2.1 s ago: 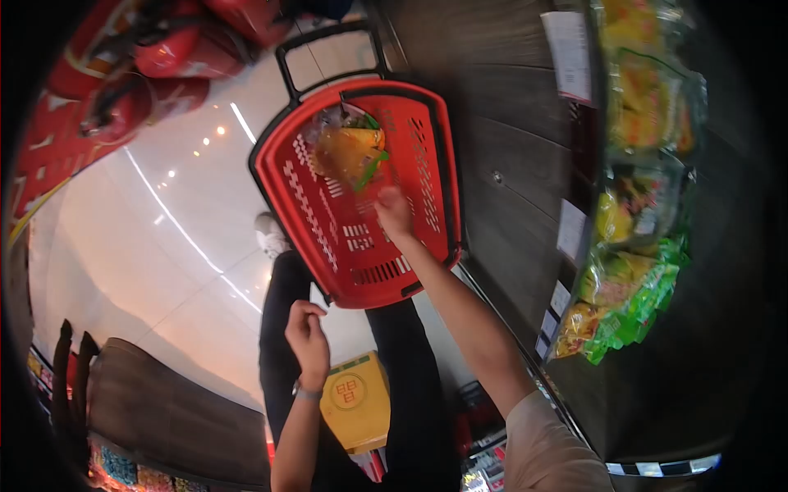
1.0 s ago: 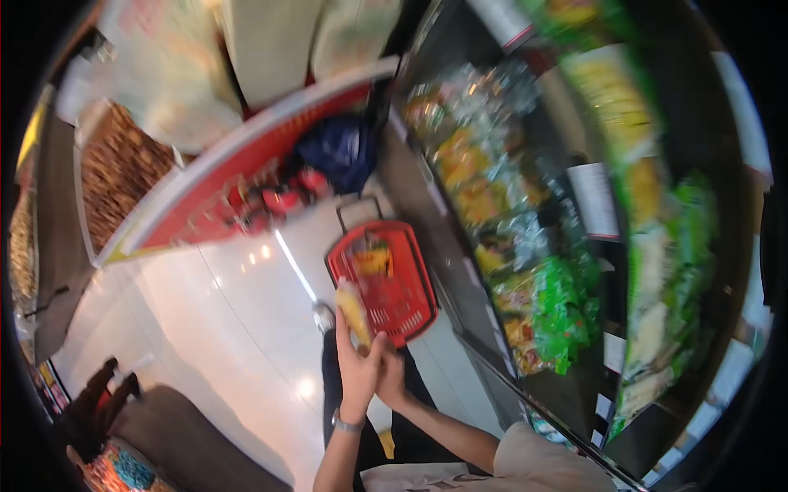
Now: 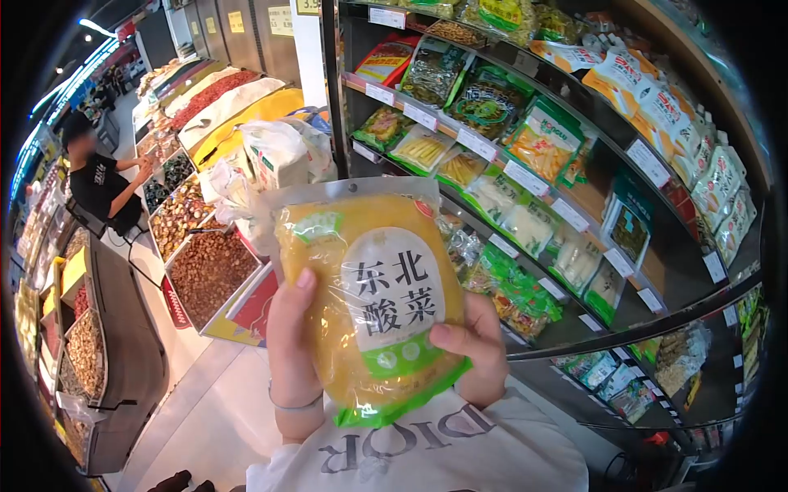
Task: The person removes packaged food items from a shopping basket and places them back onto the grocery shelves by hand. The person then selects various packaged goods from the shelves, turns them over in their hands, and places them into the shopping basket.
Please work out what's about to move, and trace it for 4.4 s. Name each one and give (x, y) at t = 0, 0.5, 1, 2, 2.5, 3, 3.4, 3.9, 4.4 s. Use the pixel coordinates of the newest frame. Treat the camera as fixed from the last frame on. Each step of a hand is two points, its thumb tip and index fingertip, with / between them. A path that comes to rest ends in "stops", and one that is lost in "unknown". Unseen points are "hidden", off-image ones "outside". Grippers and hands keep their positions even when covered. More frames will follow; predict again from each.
yellow pickled cabbage pouch with green trim: (373, 299) (372, 298) (384, 324) (543, 382) (605, 451) (633, 430) (649, 411) (664, 379) (663, 364)
left hand: (299, 270)/(328, 246) (343, 379)/(354, 274) (323, 363)/(354, 308) (529, 452)/(541, 391) (611, 436)/(616, 418) (651, 413)/(646, 404) (666, 392)/(661, 391) (668, 371)/(663, 369) (667, 360)/(665, 353)
right hand: (435, 338)/(410, 293) (381, 374)/(371, 323) (462, 395)/(484, 329) (517, 450)/(556, 414) (622, 481)/(637, 457) (645, 446)/(649, 436) (666, 414)/(663, 408) (679, 385)/(680, 378) (669, 375)/(674, 368)

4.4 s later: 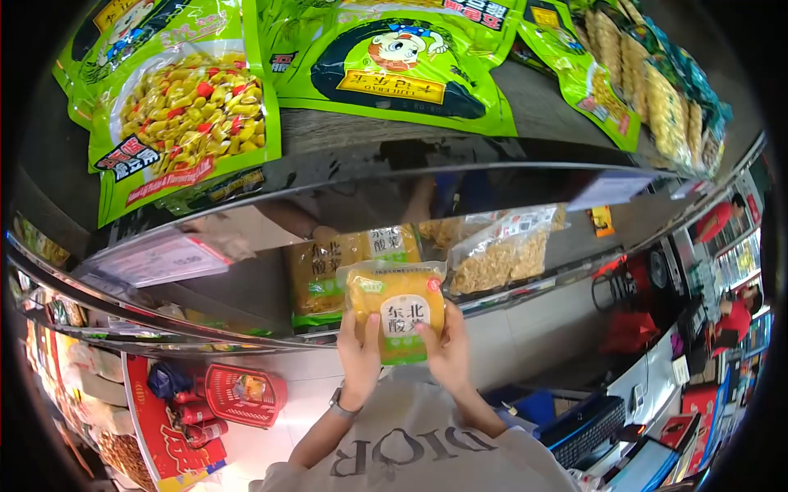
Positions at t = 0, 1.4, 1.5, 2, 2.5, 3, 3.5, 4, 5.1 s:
yellow pickled cabbage pouch with green trim: (396, 311) (400, 270) stops
yellow and orange corn noodle packet: (255, 389) (255, 389) (255, 389) (255, 389) (255, 389) (255, 389) (255, 389) (255, 389) (232, 400)
left hand: (375, 316)/(368, 303) (308, 412)/(301, 395) (288, 445)/(277, 432) outside unknown
right hand: (420, 326)/(433, 298) (404, 356)/(407, 338) (363, 390)/(372, 384) (264, 475)/(259, 472) (174, 418)/(178, 414) (140, 426)/(141, 423) (149, 430)/(151, 432) (231, 408)/(231, 409) (232, 405)/(235, 400)

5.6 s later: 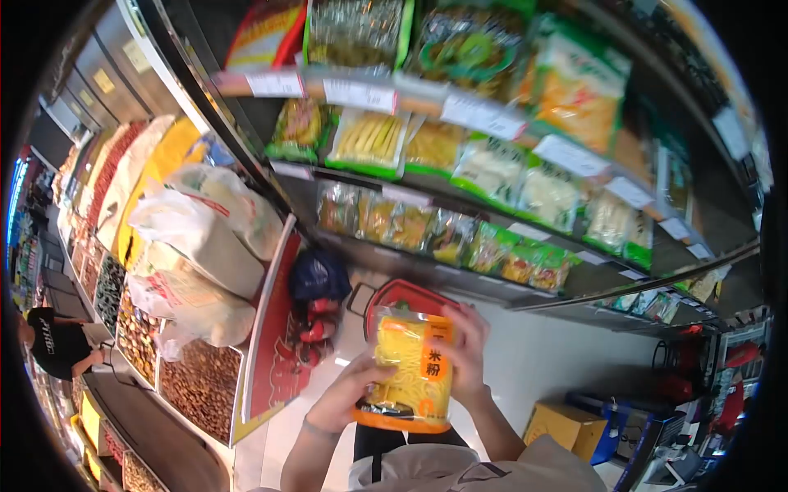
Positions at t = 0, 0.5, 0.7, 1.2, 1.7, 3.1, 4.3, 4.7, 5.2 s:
yellow and orange corn noodle packet: (408, 370) outside hidden hidden hidden (741, 347) (744, 348) (753, 338) (756, 326)
left hand: (392, 370)/(400, 348) outside outside outside unknown
right hand: (419, 356)/(417, 347) outside unknown

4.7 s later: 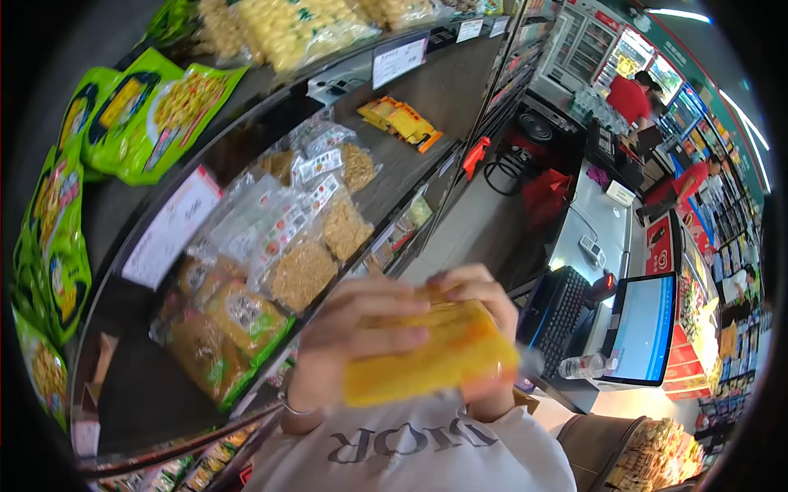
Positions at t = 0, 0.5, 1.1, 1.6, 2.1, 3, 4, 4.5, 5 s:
yellow and orange corn noodle packet: (431, 353) (472, 202) (498, 149) (471, 127) (453, 111) (428, 124) (444, 125) (424, 127) (417, 132)
left hand: (407, 354)/(419, 327) (434, 217)/(403, 170) (494, 147)/(441, 118) (503, 160)/(473, 127) (454, 118)/(442, 119) (425, 126)/(418, 128) (444, 103)/(426, 84) (427, 125)/(421, 132) (421, 145)/(418, 152)
right hand: (434, 335)/(441, 302) (500, 178)/(527, 156) (543, 189)/(519, 169) (478, 184)/(484, 130) (490, 112)/(489, 86) (449, 122)/(443, 108) (461, 116)/(466, 115) (447, 123)/(439, 108) (438, 137)/(431, 124)

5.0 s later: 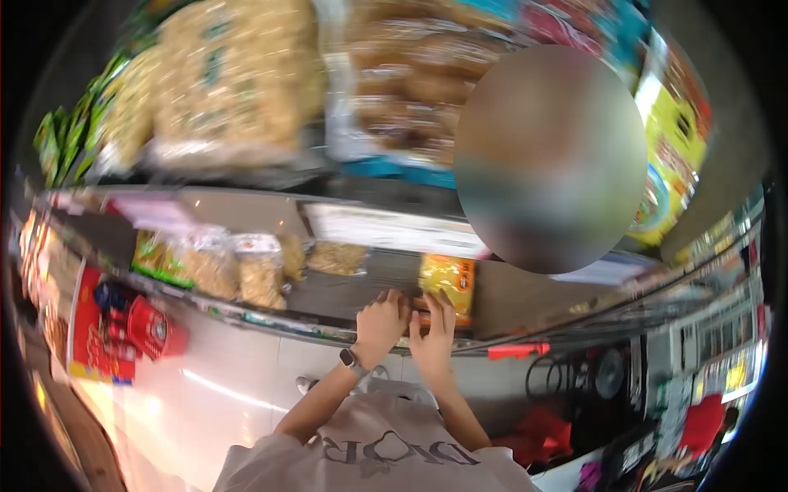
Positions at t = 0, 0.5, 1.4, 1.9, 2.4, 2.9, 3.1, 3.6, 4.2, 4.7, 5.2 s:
white and green pickled garlic pouch: hidden (163, 328) (163, 328) (163, 328) (163, 328) (163, 328) (163, 331) (143, 330) (27, 289) hidden hidden
left hand: (402, 301)/(393, 303) (199, 359)/(197, 356) (97, 362)/(100, 359) (86, 352)/(89, 347) (114, 339)/(114, 338) (135, 335)/(134, 331) (138, 331)/(137, 327) (131, 344)/(133, 343) unknown
right hand: (420, 313)/(429, 294) (209, 348)/(201, 333) (107, 339)/(111, 344) (93, 334)/(94, 338) (122, 320)/(122, 322) (158, 328)/(154, 320) (164, 331)/(160, 320) (140, 332)/(144, 331) unknown

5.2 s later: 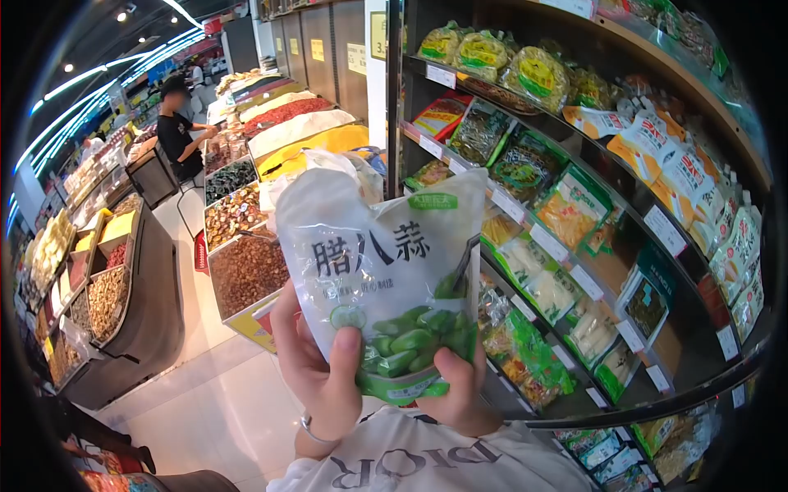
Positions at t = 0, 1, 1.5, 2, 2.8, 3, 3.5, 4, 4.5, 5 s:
white and green pickled garlic pouch: (385, 283) (361, 309) (354, 303) (323, 287) (366, 324) (434, 336) outside outside hidden hidden
left hand: (342, 329)/(305, 276) (335, 348)/(344, 302) (350, 344)/(313, 281) (306, 320)/(327, 296) (304, 340)/(334, 329) (380, 340)/(400, 325) outside/(616, 459) outside unknown
right hand: (409, 365)/(430, 326) (404, 380)/(397, 324) (384, 362)/(391, 319) (360, 384)/(345, 355) (396, 382)/(410, 336) (448, 405)/(471, 369) outside unknown

